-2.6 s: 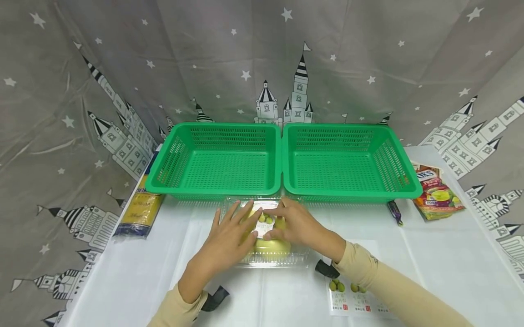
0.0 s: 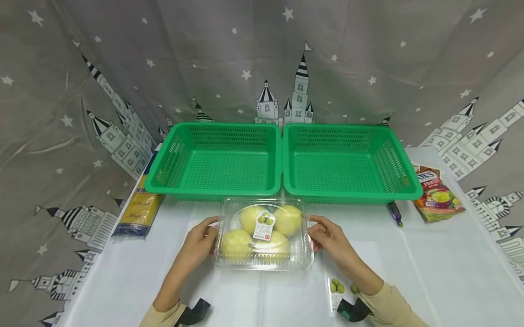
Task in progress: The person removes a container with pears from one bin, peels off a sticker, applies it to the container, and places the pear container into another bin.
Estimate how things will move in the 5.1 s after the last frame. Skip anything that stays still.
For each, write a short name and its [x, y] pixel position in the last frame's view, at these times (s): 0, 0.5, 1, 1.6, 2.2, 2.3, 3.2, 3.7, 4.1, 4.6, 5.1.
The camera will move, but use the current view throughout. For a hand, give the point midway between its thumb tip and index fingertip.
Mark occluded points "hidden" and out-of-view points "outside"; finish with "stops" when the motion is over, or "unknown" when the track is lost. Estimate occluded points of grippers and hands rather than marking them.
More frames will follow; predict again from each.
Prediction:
clear plastic container of pears: [264, 234] [266, 237] [268, 239] [268, 223] [270, 207] [270, 207] [268, 189] [267, 178] [267, 177] [268, 175] [277, 170]
left hand: [210, 222] [209, 225] [207, 226] [205, 213] [207, 200] [206, 198] [202, 189] [208, 189] [210, 183] [212, 178] [222, 176]
right hand: [298, 224] [302, 226] [307, 226] [313, 206] [310, 186] [309, 185] [308, 173] [306, 165] [305, 162] [304, 158] [313, 153]

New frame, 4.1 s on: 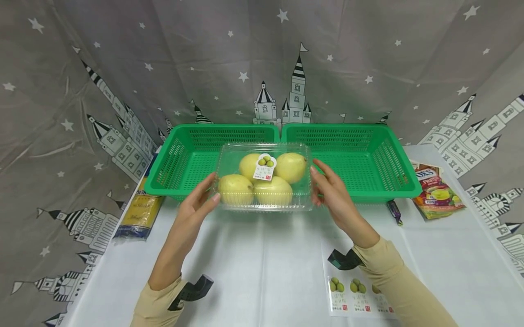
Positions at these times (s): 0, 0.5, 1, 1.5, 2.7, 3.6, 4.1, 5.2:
clear plastic container of pears: [264, 177] [265, 175] [274, 171] [275, 170] [283, 168] [287, 167] [293, 165] [331, 153]
left hand: [208, 184] [210, 179] [220, 177] unknown
right hand: [303, 162] [302, 158] [310, 153] [311, 153] [316, 151] [318, 150] [323, 148] [361, 140]

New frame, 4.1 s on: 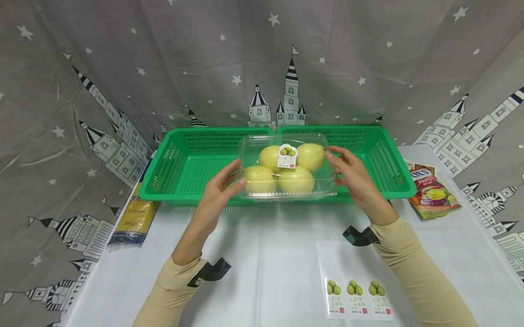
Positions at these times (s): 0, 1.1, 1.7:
clear plastic container of pears: [287, 167] [325, 155] [331, 163]
left hand: [233, 170] [278, 154] [289, 159]
right hand: [317, 150] [354, 141] [355, 151]

